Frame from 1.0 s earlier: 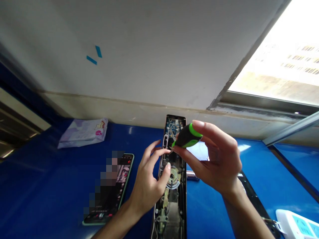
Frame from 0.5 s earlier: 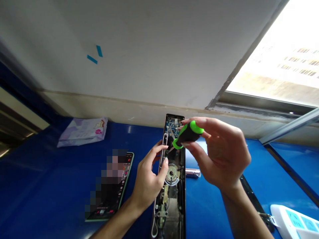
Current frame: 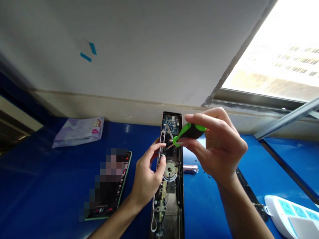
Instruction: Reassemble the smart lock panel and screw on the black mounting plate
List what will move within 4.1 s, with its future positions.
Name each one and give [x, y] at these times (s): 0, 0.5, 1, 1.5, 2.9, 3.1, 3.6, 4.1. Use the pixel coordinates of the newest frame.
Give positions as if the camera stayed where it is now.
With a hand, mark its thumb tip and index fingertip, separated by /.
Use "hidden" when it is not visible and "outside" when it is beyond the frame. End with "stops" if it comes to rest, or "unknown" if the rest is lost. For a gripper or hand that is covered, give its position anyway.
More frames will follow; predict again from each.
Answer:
green and black screwdriver: [185, 135] [185, 129] [184, 128] [184, 130] [187, 132] [184, 136] [184, 141] [195, 141]
right hand: [181, 136]/[186, 114] [191, 130]/[189, 107] [194, 131]/[188, 104] [189, 134]/[189, 111] [190, 133]/[187, 113] [188, 140]/[178, 121] [180, 150]/[170, 134] [189, 147]/[189, 131]

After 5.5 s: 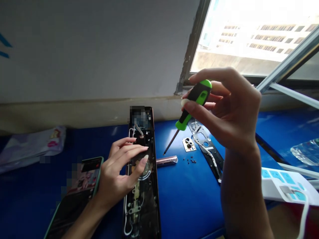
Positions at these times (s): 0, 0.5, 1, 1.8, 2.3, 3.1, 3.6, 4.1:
green and black screwdriver: [191, 110] [175, 113] [177, 120] [181, 134] [165, 140] [149, 155] [157, 142] [159, 135]
open smart lock panel: [143, 175] [143, 178] [142, 184] [142, 184] [141, 185] [141, 187] stops
left hand: [143, 157]/[147, 150] [147, 158]/[151, 156] [152, 160]/[152, 159] [152, 159]/[151, 155] [148, 157]/[149, 154] [152, 161]/[151, 159] [150, 162]/[154, 152] [150, 163]/[152, 152]
right hand: [183, 105]/[185, 83] [168, 109]/[172, 81] [169, 113]/[174, 85] [174, 127]/[180, 97] [161, 134]/[159, 109] [147, 153]/[127, 130] [152, 144]/[143, 117] [149, 138]/[150, 108]

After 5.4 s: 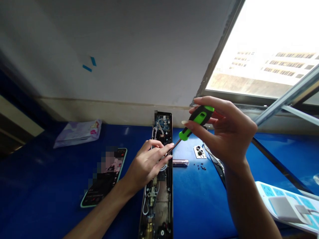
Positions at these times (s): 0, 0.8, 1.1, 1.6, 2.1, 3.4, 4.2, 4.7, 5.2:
green and black screwdriver: [192, 125] [187, 127] [183, 125] [177, 126] [175, 123] [174, 112] [173, 115] [176, 118] [174, 118]
open smart lock panel: [160, 171] [160, 170] [160, 169] [159, 169] [160, 168] [159, 164] [160, 166] stops
left hand: [169, 156]/[174, 144] [169, 156]/[168, 142] [167, 154]/[166, 142] [166, 152]/[166, 142] [166, 152]/[166, 143] [162, 150]/[162, 137] [160, 149]/[163, 139] stops
right hand: [186, 126]/[192, 104] [182, 131]/[184, 110] [177, 131]/[178, 114] [173, 130]/[171, 114] [171, 129]/[169, 112] [178, 116]/[168, 98] [178, 117]/[172, 96] [175, 121]/[173, 102] [179, 119]/[172, 103]

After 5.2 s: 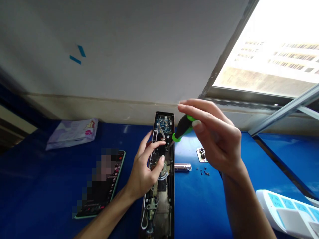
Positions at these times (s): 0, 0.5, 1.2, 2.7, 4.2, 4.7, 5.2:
green and black screwdriver: [181, 129] [181, 127] [181, 127] [180, 137] [189, 179] [187, 192] [187, 192]
open smart lock panel: [161, 176] [161, 176] [161, 176] [163, 173] [168, 178] stops
small dark lock part: [203, 157] [203, 157] [203, 157] [203, 157] [203, 157] [225, 160] [220, 156]
left hand: [161, 155]/[165, 144] [161, 155]/[165, 144] [161, 155]/[164, 144] [154, 147]/[159, 140] [184, 160]/[189, 159] [195, 162]/[198, 164] [184, 159]/[193, 153]
right hand: [187, 129]/[179, 110] [190, 128]/[180, 108] [190, 127]/[182, 106] [177, 141]/[166, 126] [186, 175]/[186, 177] [208, 154]/[204, 150] [204, 152]/[202, 147]

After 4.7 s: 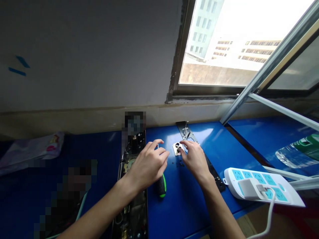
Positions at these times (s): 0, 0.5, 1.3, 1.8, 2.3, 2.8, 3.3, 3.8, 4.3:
green and black screwdriver: [162, 183] [162, 183] [162, 183] [162, 183] [162, 183] [160, 170] [203, 145] [209, 148] [200, 151]
small dark lock part: [179, 150] [178, 147] [128, 168] [130, 168] [134, 166] stops
left hand: [165, 158]/[169, 159] [151, 157]/[159, 149] [116, 169]/[125, 153] [116, 169]/[125, 153] [123, 172]/[130, 156] [132, 169]/[139, 162] [166, 161]/[169, 159] [169, 161]/[176, 162] [173, 164]/[177, 167]
right hand: [181, 148]/[178, 145] [176, 147]/[174, 143] [131, 169]/[128, 171] [132, 168]/[129, 171] [140, 166]/[136, 160] [161, 170]/[162, 168] [196, 141]/[205, 132] [200, 143]/[207, 142] [190, 148]/[196, 148]

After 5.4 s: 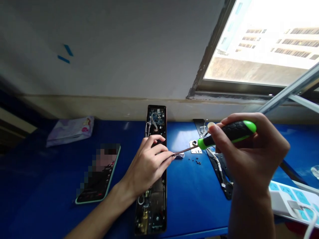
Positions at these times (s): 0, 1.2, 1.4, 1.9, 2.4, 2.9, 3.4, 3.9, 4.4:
green and black screwdriver: [222, 136] [138, 189] [138, 180] [133, 176] [118, 187] [116, 186] [127, 184] [129, 184] [124, 184]
left hand: [173, 156]/[176, 155] [145, 191]/[147, 178] [148, 186]/[150, 170] [145, 181]/[148, 166] [144, 181]/[145, 163] stops
right hand: [206, 127]/[222, 126] [137, 195]/[122, 184] [139, 186]/[125, 175] [130, 186]/[125, 160] [143, 177]/[110, 162] [133, 181]/[100, 169] [135, 176]/[117, 166] [126, 179]/[119, 163] [132, 179]/[119, 161]

